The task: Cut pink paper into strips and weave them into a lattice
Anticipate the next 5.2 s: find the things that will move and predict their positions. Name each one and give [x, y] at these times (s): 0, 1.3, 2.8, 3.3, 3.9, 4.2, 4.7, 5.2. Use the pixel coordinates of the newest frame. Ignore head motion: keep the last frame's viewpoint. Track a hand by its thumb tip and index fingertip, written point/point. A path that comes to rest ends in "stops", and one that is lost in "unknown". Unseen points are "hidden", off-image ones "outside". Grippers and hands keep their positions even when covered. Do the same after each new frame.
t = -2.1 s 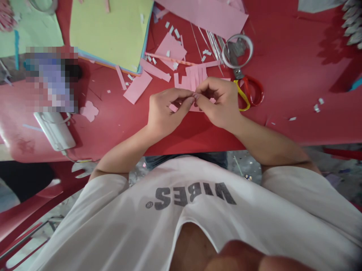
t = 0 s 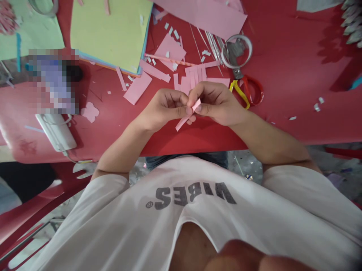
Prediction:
pink paper strip lattice: [195, 76] [186, 101] [183, 108] [184, 106] [185, 102] [185, 102] [181, 104] [181, 106]
narrow pink paper strip: [188, 115] [198, 89] [193, 107] [191, 105] [197, 102] [198, 102] [207, 103] [201, 94]
left hand: [197, 114]/[192, 112] [190, 96]/[190, 86] [185, 88]/[180, 96] [189, 91]/[188, 93] [185, 92]/[188, 84] [189, 93]/[189, 86] [185, 91]/[184, 87] [185, 96]/[186, 92]
right hand: [196, 115]/[192, 108] [198, 88]/[201, 85] [191, 99]/[191, 98] [192, 98]/[194, 97] [192, 97]/[201, 84] [195, 95]/[208, 77] [205, 91]/[214, 77] [206, 96]/[204, 82]

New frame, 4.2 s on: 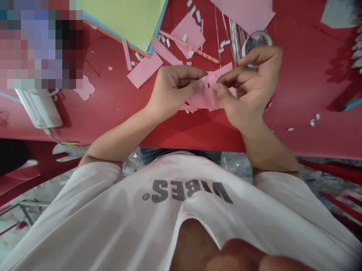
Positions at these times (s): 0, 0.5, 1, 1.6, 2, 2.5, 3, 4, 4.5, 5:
pink paper strip lattice: [203, 93] [199, 95] [200, 97] [201, 89] [198, 93] [192, 87] [192, 85] [196, 86] [198, 93] [200, 97]
narrow pink paper strip: [215, 96] [225, 99] [221, 88] [219, 92] [222, 92] [209, 113] [199, 109] [215, 96] [222, 99] [212, 97]
left hand: [210, 84]/[209, 77] [207, 80]/[204, 76] [207, 86]/[206, 82] [201, 78]/[210, 70] [195, 81]/[207, 72] [190, 75]/[198, 63] [190, 77]/[197, 64] [193, 77]/[200, 66] [202, 80]/[207, 74] [202, 85]/[209, 78]
right hand: [216, 88]/[231, 71] [230, 85]/[238, 72] [228, 90]/[225, 76] [216, 75]/[219, 74] [216, 75]/[217, 75] [207, 106]/[204, 106] [200, 110]/[193, 106] [215, 95]/[209, 93] [214, 76]/[216, 80] [210, 82]/[211, 84]

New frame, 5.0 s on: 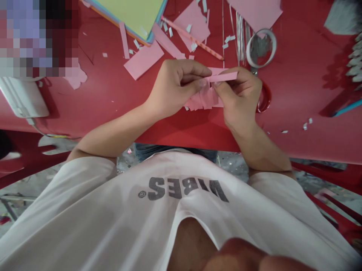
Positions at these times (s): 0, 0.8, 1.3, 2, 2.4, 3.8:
left hand: [205, 81]/[213, 74] [207, 82]/[215, 78] [206, 81]/[215, 79] [207, 82]/[214, 82] [205, 83]/[212, 84] unknown
right hand: [214, 79]/[215, 81] [214, 81]/[214, 83] [213, 83]/[215, 86] [212, 85]/[213, 89] [212, 87]/[213, 89] [211, 91]/[212, 90]

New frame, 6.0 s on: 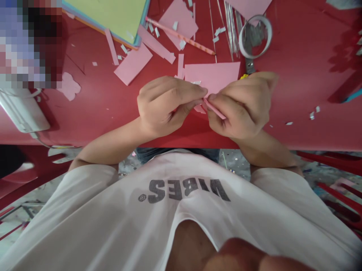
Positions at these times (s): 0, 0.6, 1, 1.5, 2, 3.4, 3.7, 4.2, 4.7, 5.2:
pink paper strip lattice: [202, 105] [200, 103] [200, 102] [199, 102] [199, 96] [198, 66] [198, 64] [194, 67] [190, 86] [205, 87]
left hand: [194, 99]/[204, 94] [199, 91]/[206, 91] [202, 93]/[208, 86] [201, 92]/[204, 85] [202, 82]/[201, 89] [183, 67]/[186, 49] [180, 61]/[183, 48] [175, 60]/[183, 44] [188, 75]/[192, 61] [205, 88]/[200, 70]
right hand: [205, 99]/[205, 94] [211, 103]/[205, 91] [209, 94]/[204, 92] [204, 93]/[204, 92] [202, 88]/[203, 91] [223, 55]/[229, 46] [236, 49]/[230, 45] [213, 64]/[229, 46] [202, 75]/[203, 72] [215, 66]/[214, 78]

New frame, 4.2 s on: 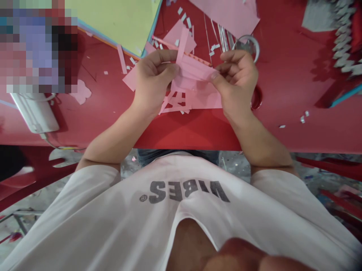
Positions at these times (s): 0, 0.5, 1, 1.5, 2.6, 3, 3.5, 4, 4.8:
pink paper strip lattice: [193, 75] [190, 92] [204, 92] [201, 93] [199, 94] [199, 91] [204, 86] [200, 95] [161, 39]
left hand: [177, 69]/[184, 57] [188, 82]/[192, 70] [203, 92]/[199, 78] [199, 87]/[197, 79] [197, 88]/[198, 81] [193, 76]/[198, 78] [181, 65]/[195, 76] [175, 56]/[203, 76] [156, 42]/[164, 16]
right hand: [209, 73]/[223, 59] [200, 82]/[201, 80] [211, 74]/[211, 84] [206, 77]/[207, 86] [203, 85]/[201, 87] [217, 67]/[211, 81] [235, 55]/[223, 85] unknown

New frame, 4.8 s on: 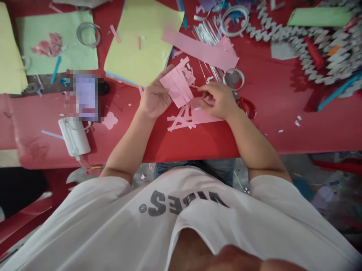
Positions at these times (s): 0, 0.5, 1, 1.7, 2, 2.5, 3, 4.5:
pink paper strip lattice: [178, 86] [186, 96] [183, 102] [187, 115] [191, 117] stops
white tape roll: [234, 80] [234, 80] [234, 80] [234, 80] [236, 73] [215, 90] [211, 95] [237, 84]
left hand: [171, 85]/[176, 69] [177, 92]/[176, 73] [183, 98]/[181, 76] [187, 98]/[191, 93] [188, 98]/[186, 80] [201, 126]/[207, 95] [204, 118]/[205, 94] [206, 117]/[209, 99]
right hand: [199, 104]/[197, 91] [197, 119]/[201, 89] [209, 103]/[209, 86] [226, 89]/[231, 86] [225, 88]/[229, 88] [207, 105]/[210, 105] [202, 110]/[205, 112] [213, 105]/[221, 104]

